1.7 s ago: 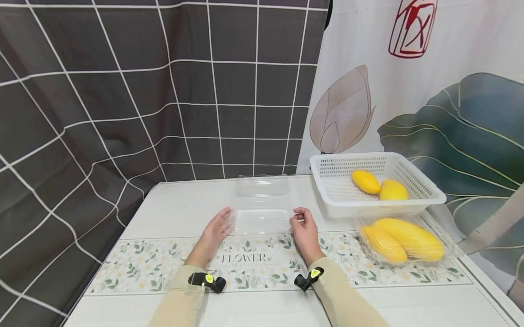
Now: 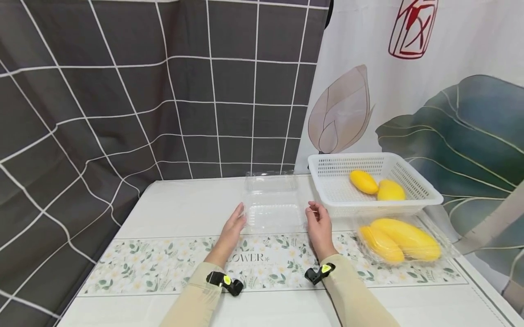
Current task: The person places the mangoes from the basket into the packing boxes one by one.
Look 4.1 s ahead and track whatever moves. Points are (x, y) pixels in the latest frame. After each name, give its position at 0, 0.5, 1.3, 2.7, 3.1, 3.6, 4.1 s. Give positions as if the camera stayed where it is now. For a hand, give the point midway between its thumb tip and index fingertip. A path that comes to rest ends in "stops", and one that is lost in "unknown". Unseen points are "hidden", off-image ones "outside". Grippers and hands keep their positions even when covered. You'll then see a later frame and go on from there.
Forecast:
small yellow mango: (363, 183) (363, 183) (363, 183) (358, 180) (357, 183) (356, 190) (356, 192)
right hand: (312, 206) (300, 187) (352, 123) (358, 182) (356, 188) (356, 193) (357, 194)

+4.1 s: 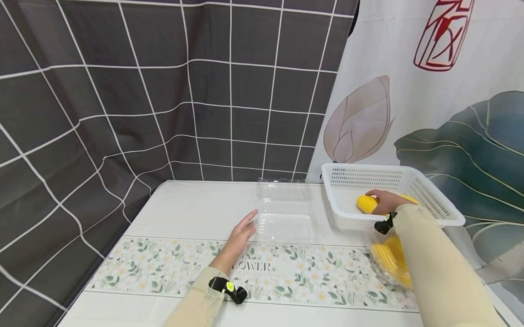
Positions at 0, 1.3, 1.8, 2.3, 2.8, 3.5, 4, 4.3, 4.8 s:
small yellow mango: (372, 205) (342, 181) (310, 189) (284, 206) (273, 223) stops
right hand: (372, 208) (339, 178) (307, 187) (280, 204) (269, 221) (266, 223) (279, 199) (306, 176) (374, 176)

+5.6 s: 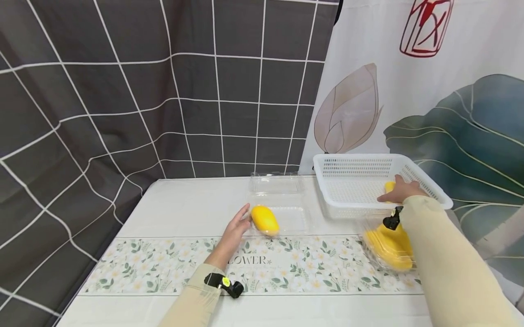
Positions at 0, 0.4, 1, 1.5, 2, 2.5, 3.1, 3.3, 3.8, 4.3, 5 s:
clear plastic clamshell box: (278, 209) (278, 209) (278, 209) (278, 209) (278, 209) (278, 209) (278, 209) (275, 210) (268, 214) stops
large yellow mango: (396, 193) (394, 192) (391, 192) (376, 171) (313, 173) (286, 201) (279, 211) (279, 213) (271, 220) (275, 228) (275, 228)

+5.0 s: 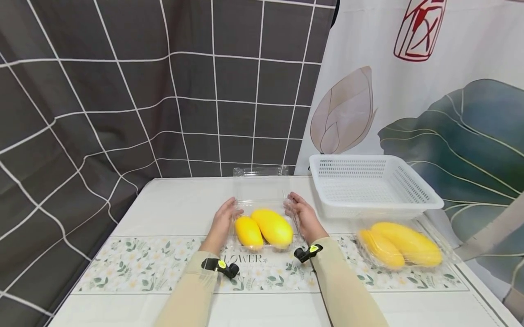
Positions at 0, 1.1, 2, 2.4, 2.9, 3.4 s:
clear plastic clamshell box: (263, 213) (263, 218) (263, 213) (262, 215) (262, 214) (263, 200)
small yellow mango: (249, 233) (249, 233) (249, 223) (249, 224) (248, 223) (249, 208)
large yellow mango: (273, 228) (273, 228) (271, 218) (271, 219) (270, 217) (270, 204)
left hand: (237, 202) (229, 193) (233, 201) (236, 212) (235, 214) (232, 208)
right hand: (294, 199) (303, 189) (296, 198) (295, 206) (298, 209) (299, 205)

